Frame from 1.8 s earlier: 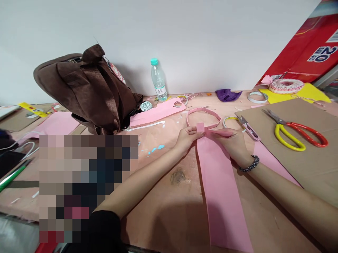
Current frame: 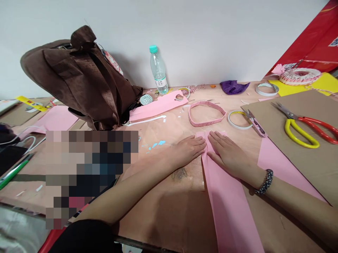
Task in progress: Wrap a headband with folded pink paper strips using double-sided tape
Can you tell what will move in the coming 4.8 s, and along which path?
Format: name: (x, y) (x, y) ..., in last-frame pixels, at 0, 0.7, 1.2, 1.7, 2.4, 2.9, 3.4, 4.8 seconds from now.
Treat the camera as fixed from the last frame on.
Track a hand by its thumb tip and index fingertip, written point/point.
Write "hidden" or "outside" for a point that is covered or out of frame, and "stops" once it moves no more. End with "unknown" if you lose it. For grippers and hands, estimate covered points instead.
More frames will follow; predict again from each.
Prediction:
long pink paper strip: (227, 193) (236, 196) (238, 198) (237, 200) (224, 185) (218, 199) (216, 190) (215, 182)
left hand: (205, 152)/(207, 148) (205, 166)/(210, 157) (206, 170)/(209, 159) (205, 169)/(210, 159) (223, 216)/(215, 200) (232, 212)/(226, 185) (216, 141)/(214, 132) (213, 131)/(214, 136)
right hand: (208, 152)/(208, 136) (213, 153)/(205, 140) (214, 158)/(207, 145) (215, 158)/(210, 144) (251, 193)/(232, 174) (234, 174)/(223, 163) (220, 138)/(214, 132) (216, 131)/(217, 136)

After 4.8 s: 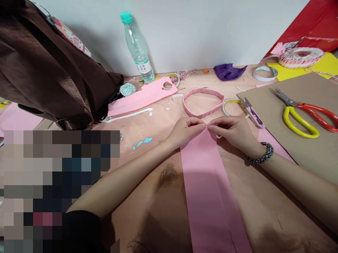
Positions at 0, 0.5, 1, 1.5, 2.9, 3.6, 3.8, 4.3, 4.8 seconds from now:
long pink paper strip: (208, 186) (211, 189) (217, 191) (219, 194) (229, 200) (219, 192) (222, 191) (223, 203) (208, 197)
left hand: (205, 126)/(207, 132) (202, 128)/(205, 121) (207, 149)/(207, 133) (208, 151)/(208, 134) unknown
right hand: (209, 126)/(210, 131) (208, 125)/(206, 116) (215, 145)/(210, 129) (215, 144)/(207, 129) (217, 145)/(208, 131) (225, 126)/(220, 119) (227, 143)/(238, 152) (241, 189)/(255, 204) (242, 240)/(236, 195)

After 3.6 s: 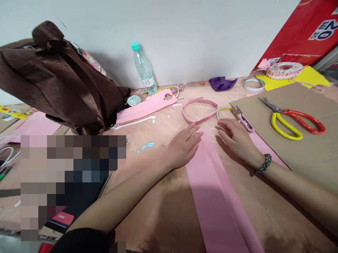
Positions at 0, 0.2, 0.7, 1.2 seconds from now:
long pink paper strip: (214, 188) (217, 189) (218, 199) (205, 194)
left hand: (198, 146)/(203, 135) (198, 153)/(216, 150) (199, 153)/(197, 157) (185, 201)/(189, 173)
right hand: (219, 130)/(215, 125) (220, 145)/(230, 153) (234, 187)/(246, 199) (234, 231)/(228, 190)

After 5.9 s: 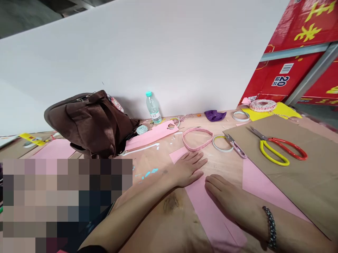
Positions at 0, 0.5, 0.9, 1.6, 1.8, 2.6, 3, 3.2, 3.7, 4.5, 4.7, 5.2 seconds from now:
long pink paper strip: (203, 193) (205, 201) (200, 195) (193, 182) (202, 180) (192, 193) (202, 200) (206, 203) (212, 212) (196, 200) (202, 201) (205, 209)
left hand: (203, 172)/(207, 160) (204, 174)/(208, 161) (198, 169)/(203, 164) (177, 150)/(177, 144) (179, 149)/(178, 143) (186, 152)/(186, 158) (195, 173)/(196, 162) (197, 180)/(195, 161) (200, 179)/(196, 162) (197, 177)/(203, 171) (198, 184)/(193, 180) (195, 174)/(191, 173)
right hand: (212, 188)/(209, 196) (243, 217)/(229, 222) unknown

